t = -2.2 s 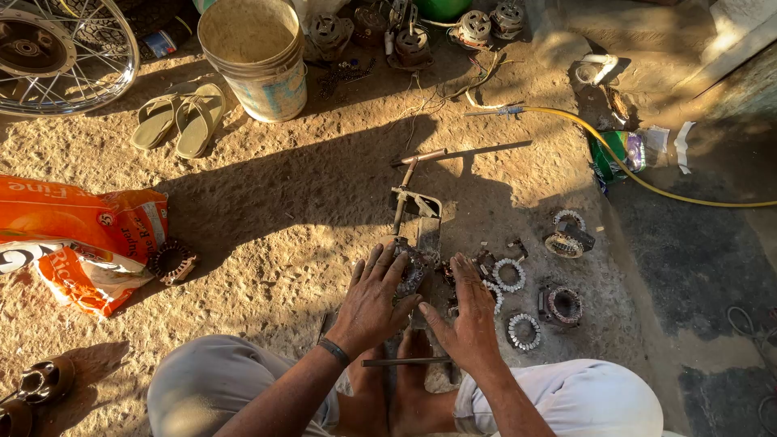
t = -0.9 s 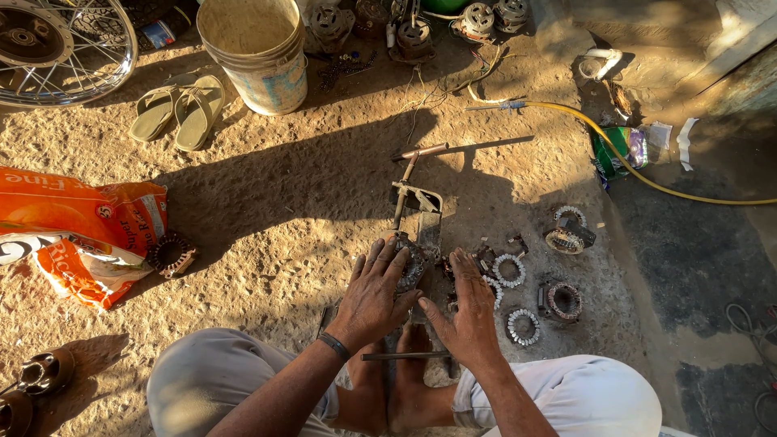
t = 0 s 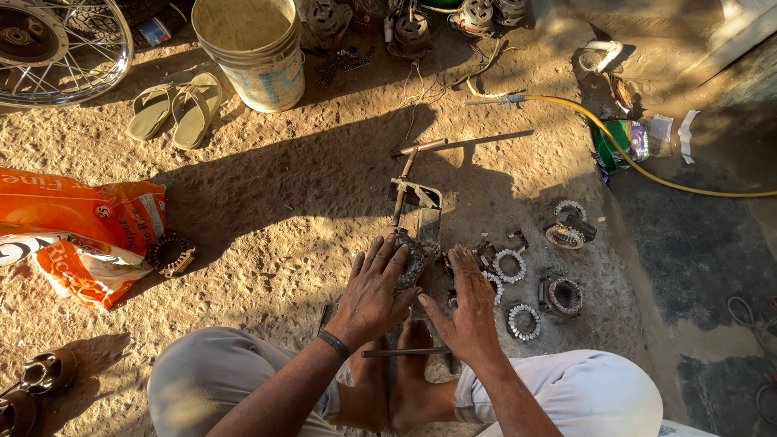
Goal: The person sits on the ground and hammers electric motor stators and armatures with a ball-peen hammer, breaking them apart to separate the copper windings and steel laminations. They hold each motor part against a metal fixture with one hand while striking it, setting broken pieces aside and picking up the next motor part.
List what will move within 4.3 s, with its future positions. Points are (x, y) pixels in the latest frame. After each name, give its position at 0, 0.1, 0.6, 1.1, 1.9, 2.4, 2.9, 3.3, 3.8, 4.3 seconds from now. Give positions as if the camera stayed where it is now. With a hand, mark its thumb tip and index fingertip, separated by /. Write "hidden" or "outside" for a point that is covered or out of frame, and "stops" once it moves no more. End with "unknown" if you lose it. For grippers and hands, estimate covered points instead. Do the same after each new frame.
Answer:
ball-peen hammer: (419, 351) (419, 351) (419, 351) (419, 351) (419, 351) (419, 351) (419, 351) (419, 351) (413, 353) (439, 349)
steel chisel: (325, 316) (325, 316) (325, 316) (325, 316) (325, 316) (325, 316) (325, 316) (325, 316) (341, 313) (307, 270)
left hand: (417, 288)/(400, 247) (417, 288)/(400, 247) (416, 289)/(401, 246) (417, 278)/(399, 252) (324, 302)/(319, 298) (332, 306)/(318, 308) (319, 270)/(313, 259) (326, 304)/(319, 310) (338, 318)/(333, 324) (319, 267)/(309, 272)
right hand: (423, 298)/(455, 252) (422, 298)/(455, 251) (421, 298)/(455, 251) (433, 293)/(462, 257) (475, 291)/(480, 291) (481, 286)/(486, 286) (475, 288)/(482, 292) (425, 320)/(436, 326) (417, 338)/(426, 353) (439, 323)/(432, 326)

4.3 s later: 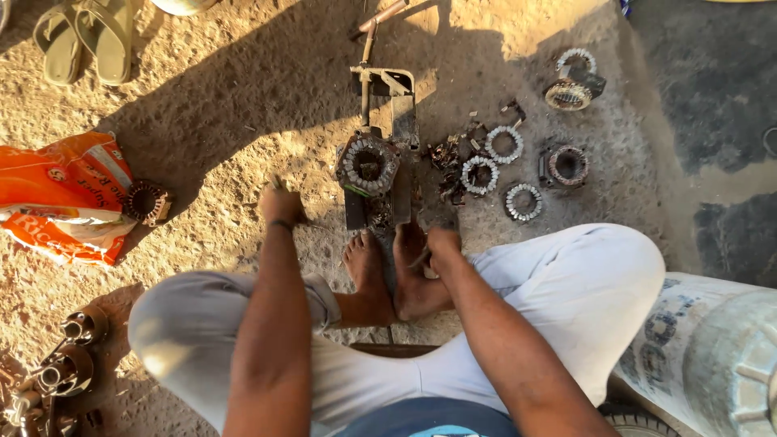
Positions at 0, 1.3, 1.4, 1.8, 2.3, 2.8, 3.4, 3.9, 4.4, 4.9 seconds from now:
ball-peen hammer: (432, 246) (467, 203) (470, 204) (470, 204) (482, 199) (465, 202) (475, 197) (470, 202) (476, 196) (475, 197)
steel chisel: (280, 194) (396, 160) (397, 160) (401, 163) (379, 133) (400, 151) (403, 152) (401, 158) (367, 125) (354, 144)
left hand: (295, 188)/(287, 196) (397, 172)/(404, 151) (398, 173)/(407, 149) (402, 177)/(415, 153) (394, 145)/(390, 140) (401, 162)/(406, 143) (403, 163)/(407, 154) (397, 168)/(409, 151) (373, 132)/(357, 124) (357, 154)/(350, 148)
right hand: (429, 222)/(423, 225) (462, 224)/(458, 243) (466, 224)/(461, 244) (469, 232)/(460, 249) (480, 216)/(472, 242) (465, 221)/(458, 247) (478, 221)/(465, 241) (467, 217)/(463, 241) (476, 209)/(468, 237) (475, 210)/(467, 238)

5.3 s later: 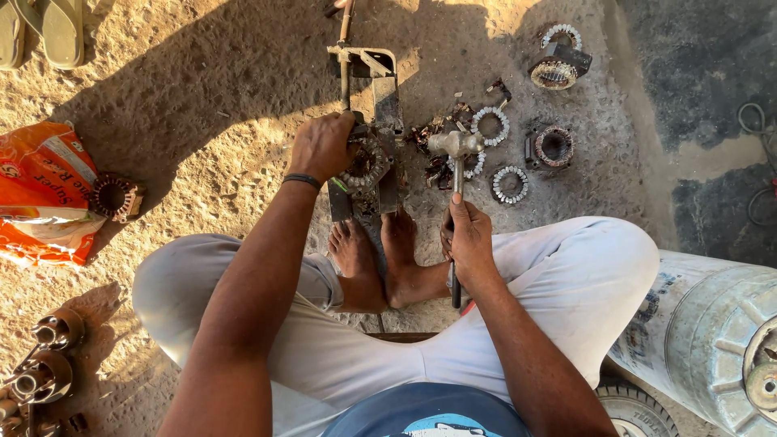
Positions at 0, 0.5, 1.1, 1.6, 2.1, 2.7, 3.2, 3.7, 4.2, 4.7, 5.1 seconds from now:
ball-peen hammer: (459, 182) (456, 182) (454, 183) (443, 174) (472, 175) (460, 179) (438, 178) (458, 178) (483, 169) (499, 163) (442, 176)
steel chisel: (352, 131) (362, 114) (380, 127) (391, 140) (392, 144) (370, 121) (384, 131) (363, 115) (374, 117) (383, 121) (386, 129)
left hand: (357, 141)/(347, 135) (382, 120)/(384, 109) (395, 134)/(390, 131) (399, 147)/(395, 146) (399, 148)/(407, 142) (385, 125)/(379, 125) (390, 140)/(389, 127) (377, 120)/(373, 119) (381, 121)/(378, 119) (390, 126)/(385, 125) (386, 132)/(393, 124)
right hand: (458, 196)/(450, 224) (455, 196)/(447, 224) (452, 199)/(445, 224) (450, 200)/(451, 218) (471, 192)/(460, 220) (459, 197)/(450, 224) (437, 200)/(439, 224) (459, 195)/(450, 223) (480, 195)/(467, 211) (495, 196)/(474, 212) (440, 199)/(442, 215)

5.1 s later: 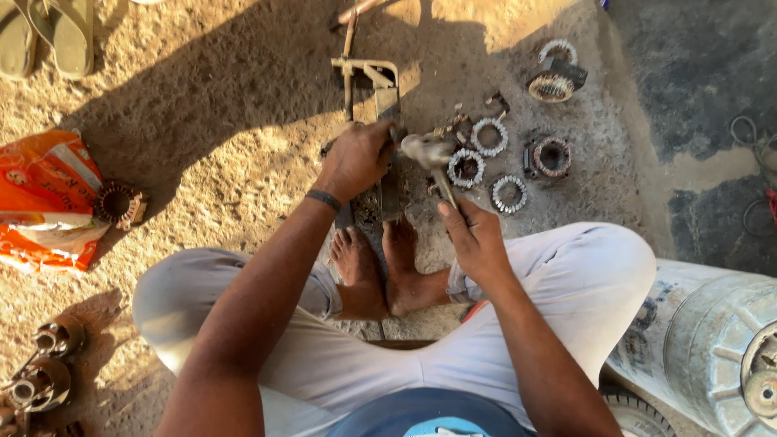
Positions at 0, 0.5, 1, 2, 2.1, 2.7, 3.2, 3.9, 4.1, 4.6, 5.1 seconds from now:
ball-peen hammer: (443, 185) (456, 176) (520, 139) (456, 170) (460, 166) (462, 169) (468, 167) (474, 166) (484, 163) (464, 177) (467, 178)
steel chisel: (388, 138) (369, 120) (373, 120) (367, 124) (353, 115) (331, 141) (346, 145) (357, 133) (356, 128) (375, 131) (388, 142)
left hand: (389, 142)/(395, 134) (381, 121)/(374, 120) (382, 123)/(377, 123) (376, 127)/(375, 125) (370, 117)/(366, 117) (339, 146)/(327, 135) (347, 147)/(342, 148) (358, 139)/(369, 139) (369, 134)/(363, 127) (389, 140)/(380, 140) (401, 153)/(391, 149)
right hand: (441, 207)/(444, 223) (458, 195)/(453, 218) (509, 179)/(485, 197) (453, 192)/(451, 218) (458, 187)/(454, 212) (460, 184)/(454, 211) (465, 182)/(457, 209) (471, 182)/(465, 208) (480, 183)/(472, 211) (460, 195)/(453, 222) (462, 198)/(457, 223)

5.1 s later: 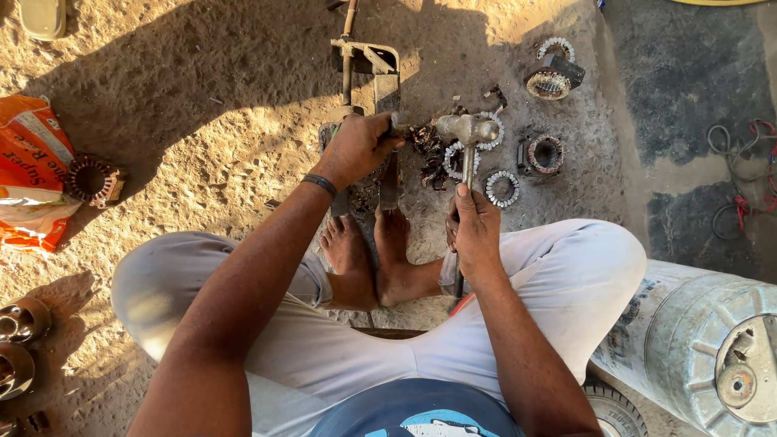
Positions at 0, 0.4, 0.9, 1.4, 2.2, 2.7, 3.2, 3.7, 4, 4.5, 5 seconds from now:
ball-peen hammer: (469, 170) (592, 155) (476, 183) (472, 180) (606, 150) (458, 193) (478, 186) (491, 173) (687, 160) (473, 180) (468, 180)
steel chisel: (388, 129) (398, 128) (396, 136) (380, 114) (397, 120) (396, 129) (367, 93) (392, 118) (396, 121) (390, 114) (368, 99)
left hand: (401, 141)/(391, 136) (406, 140)/(399, 136) (409, 146)/(404, 141) (392, 128)/(381, 121) (402, 130)/(399, 128) (399, 136)/(395, 131) (385, 106)/(378, 102) (398, 124)/(388, 125) (396, 128)/(394, 126) (398, 120)/(392, 116) (381, 110)/(369, 106)
right hand: (464, 189)/(455, 215) (555, 193)/(522, 208) (472, 200)/(464, 225) (470, 195)/(463, 223) (587, 182)/(545, 199) (453, 213)/(448, 229) (471, 203)/(466, 223) (484, 193)/(476, 214) (570, 168)/(545, 180) (465, 195)/(464, 218) (461, 197)/(460, 221)

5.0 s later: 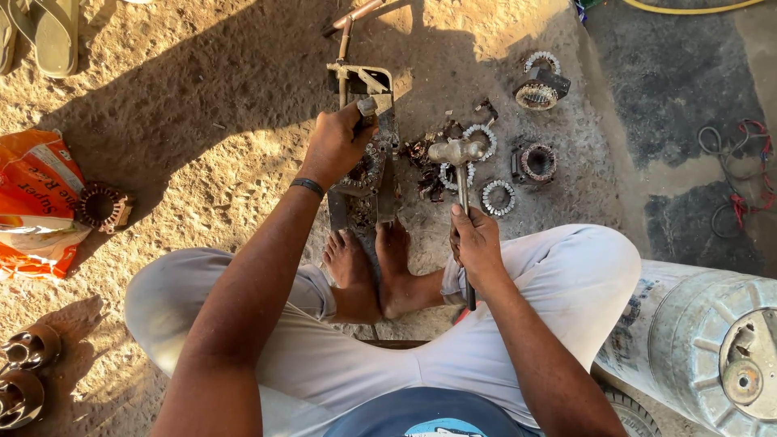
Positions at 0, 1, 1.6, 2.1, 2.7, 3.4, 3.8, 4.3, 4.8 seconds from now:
ball-peen hammer: (463, 191) (437, 169) (467, 186) (533, 149) (455, 192) (457, 191) (568, 133) (448, 206) (460, 191)
steel chisel: (363, 118) (377, 128) (370, 124) (382, 130) (369, 122) (362, 117) (375, 128) (360, 119) (354, 114)
left hand: (376, 128)/(365, 124) (384, 129)/(382, 127) (384, 132)/(374, 130) (389, 136)/(385, 133) (381, 127)/(377, 125) (374, 124)/(366, 120) (378, 131)/(377, 127) (370, 125)/(365, 120) (367, 122)/(362, 116)
right hand: (457, 207)/(458, 230) (441, 194)/(449, 208) (461, 203)/(461, 226) (502, 182)/(490, 202) (448, 211)/(450, 232) (453, 209)/(454, 231) (542, 164)/(526, 187) (444, 216)/(449, 236) (454, 208)/(456, 230)

